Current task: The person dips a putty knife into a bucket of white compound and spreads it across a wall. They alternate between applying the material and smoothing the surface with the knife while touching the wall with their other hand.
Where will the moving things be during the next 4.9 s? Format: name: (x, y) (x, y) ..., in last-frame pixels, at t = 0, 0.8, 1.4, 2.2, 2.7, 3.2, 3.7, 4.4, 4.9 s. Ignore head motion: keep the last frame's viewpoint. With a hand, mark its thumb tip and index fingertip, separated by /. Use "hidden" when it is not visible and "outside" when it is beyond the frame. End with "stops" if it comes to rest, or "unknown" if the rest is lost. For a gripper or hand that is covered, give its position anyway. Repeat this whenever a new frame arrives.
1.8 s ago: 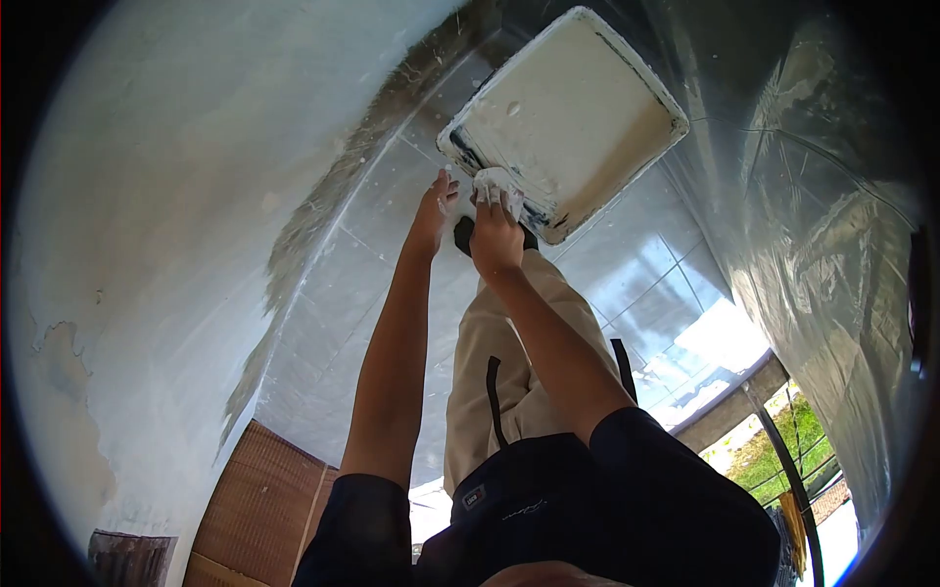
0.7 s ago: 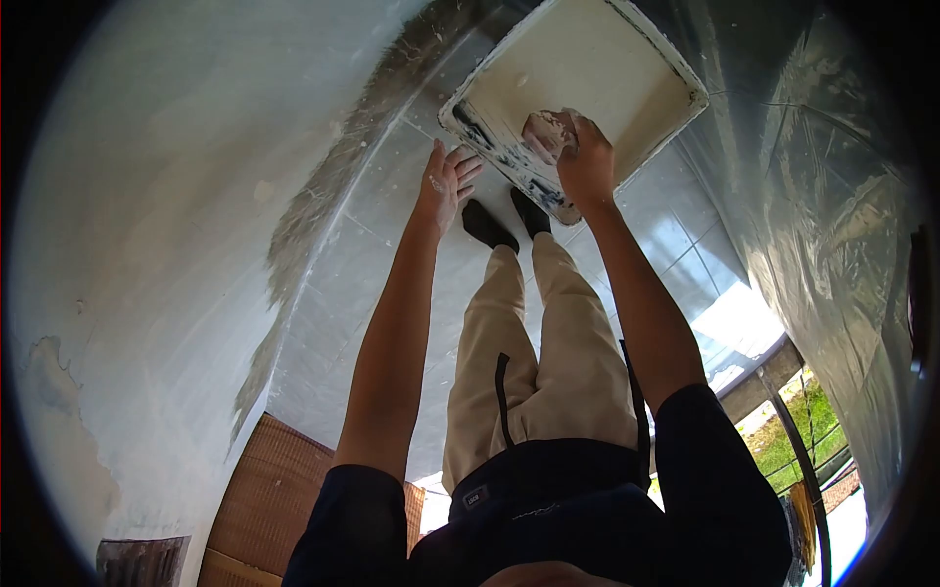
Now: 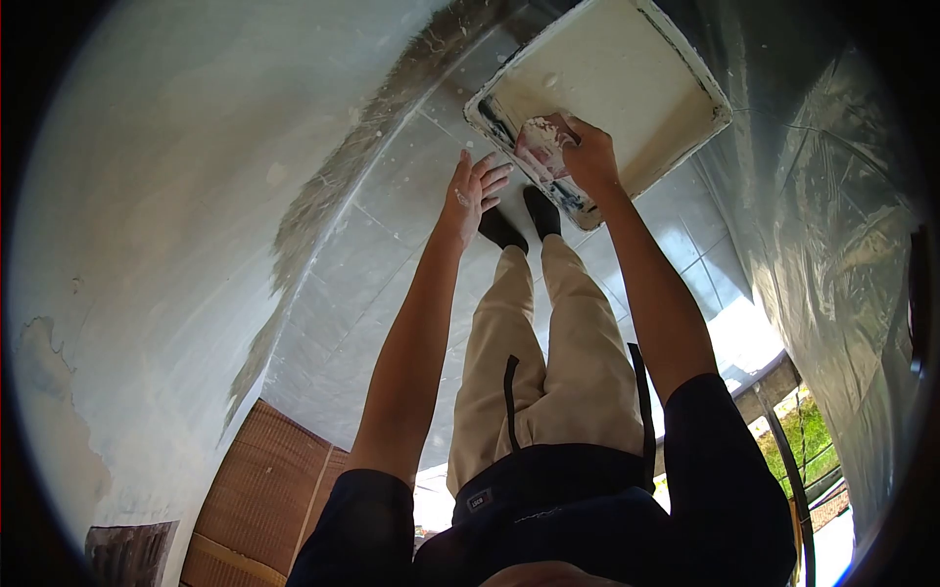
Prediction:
red putty knife smeared with white compound: (543, 145) (518, 138) outside hidden hidden hidden hidden hidden hidden
right hand: (566, 137)/(564, 117) (540, 129)/(534, 106) outside unknown

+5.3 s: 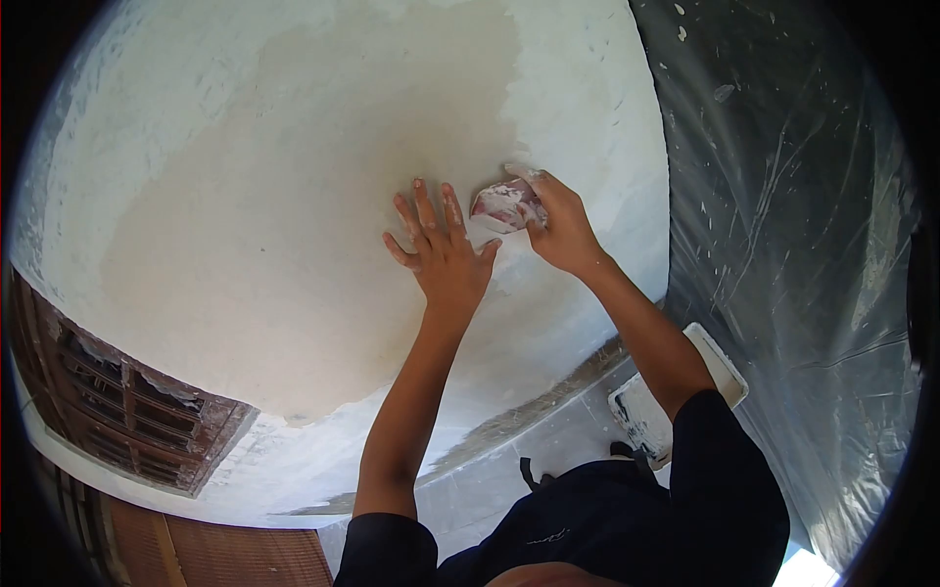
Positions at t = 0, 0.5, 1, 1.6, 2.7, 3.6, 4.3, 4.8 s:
red putty knife smeared with white compound: (508, 205) (566, 136) (521, 171) (517, 199) (518, 147) (522, 101) (503, 128) (579, 120)
right hand: (536, 207)/(523, 165) (585, 148)/(599, 102) (551, 174)/(546, 124) (547, 201)/(536, 156) (539, 153)/(536, 107) (539, 113)/(563, 69) (526, 137)/(532, 89) (588, 129)/(611, 100)

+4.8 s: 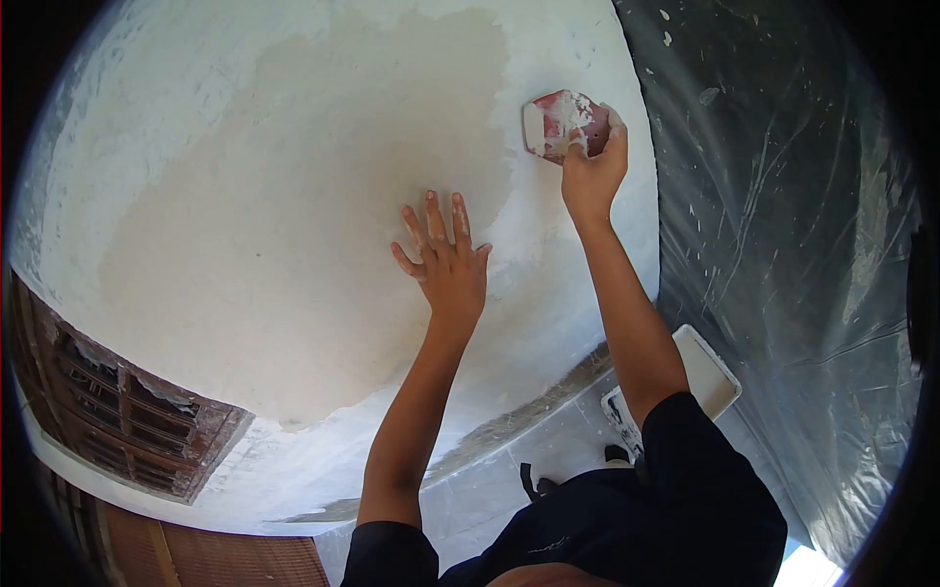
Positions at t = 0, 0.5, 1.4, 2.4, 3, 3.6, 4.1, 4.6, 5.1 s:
red putty knife smeared with white compound: (564, 126) (613, 209) (652, 405) (614, 437) (625, 442) (593, 455) (653, 422) (654, 414) (648, 415)
left hand: (486, 246)/(454, 196) (546, 289)/(556, 249) (593, 427)/(607, 398) (593, 396)/(603, 416) (594, 400)/(606, 419) (594, 403)/(605, 420) (600, 415)/(612, 430) (600, 420)/(613, 435) (599, 422)/(613, 437)
right hand: (573, 135)/(596, 106) (625, 213)/(636, 194) (655, 418)/(660, 403) (598, 445)/(604, 439) (619, 456)/(625, 454) (585, 462)/(590, 460) (661, 430)/(665, 417) (663, 420)/(665, 404) (658, 418)/(658, 405)

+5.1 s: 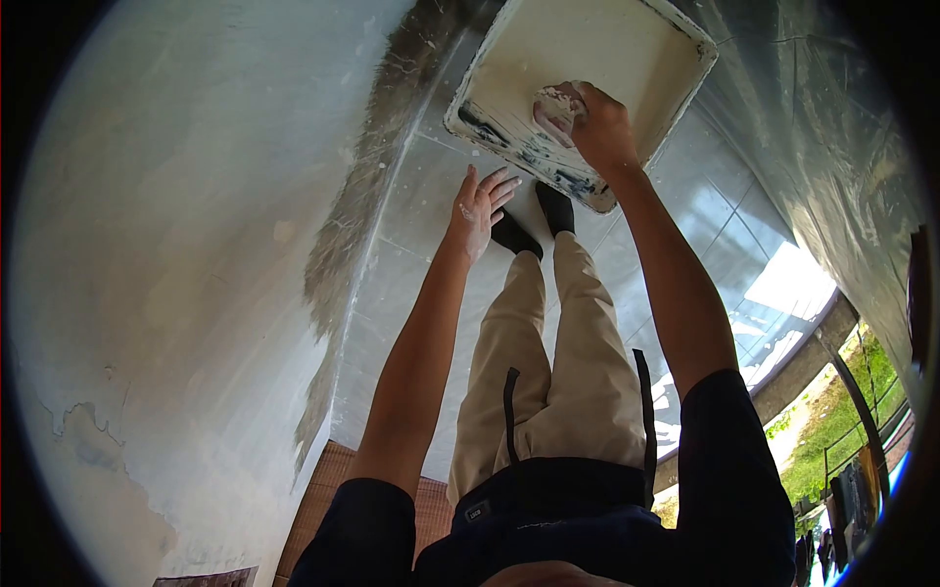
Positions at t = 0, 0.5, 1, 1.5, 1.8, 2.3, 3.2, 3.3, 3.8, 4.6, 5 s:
red putty knife smeared with white compound: (560, 113) (537, 135) (528, 151) (491, 106) (392, 32) hidden hidden hidden hidden hidden hidden
right hand: (583, 114)/(571, 89) (557, 123)/(550, 102) (544, 131)/(543, 112) (514, 85)/(501, 65) (440, 10)/outside unknown

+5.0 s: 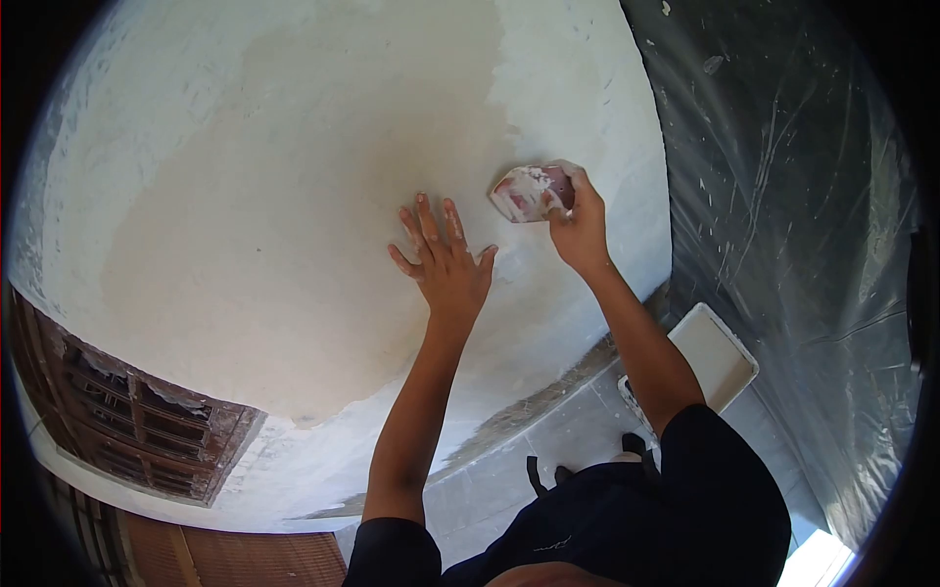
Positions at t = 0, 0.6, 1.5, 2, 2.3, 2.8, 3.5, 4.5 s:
red putty knife smeared with white compound: (532, 194) (549, 191) (565, 175) (526, 216) (525, 217) (580, 204) (655, 324) (651, 387)
right hand: (547, 199)/(553, 168) (565, 192)/(569, 168) (574, 184)/(587, 162) (542, 222)/(544, 198) (546, 220)/(554, 198) (589, 210)/(602, 200) (667, 326)/(674, 316) (663, 389)/(665, 376)

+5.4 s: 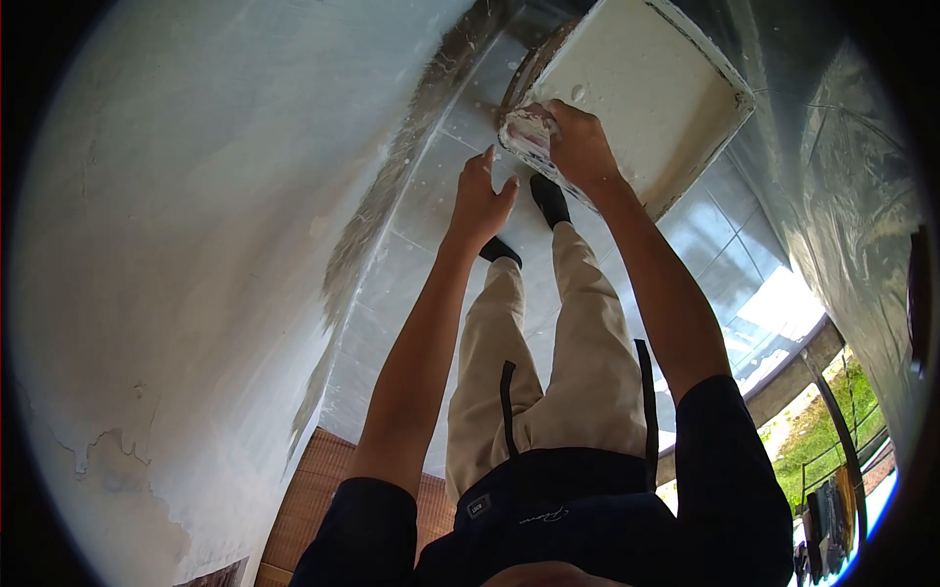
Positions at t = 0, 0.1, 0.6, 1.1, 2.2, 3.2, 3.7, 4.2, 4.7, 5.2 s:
red putty knife smeared with white compound: (529, 131) (530, 130) (567, 136) (542, 130) (543, 133) (543, 132) (527, 104) outside hidden hidden
left hand: (513, 181)/(488, 147) (516, 179)/(493, 146) (511, 178)/(491, 145) (509, 174)/(493, 140) (510, 186)/(490, 143) (504, 183)/(487, 141) (478, 168)/(459, 127) (374, 110)/(330, 40) unknown
right hand: (556, 127)/(546, 107) (558, 128)/(548, 109) (589, 146)/(596, 137) (569, 138)/(577, 136) (569, 137)/(576, 138) (560, 139)/(565, 133) (563, 114)/(567, 102) outside unknown

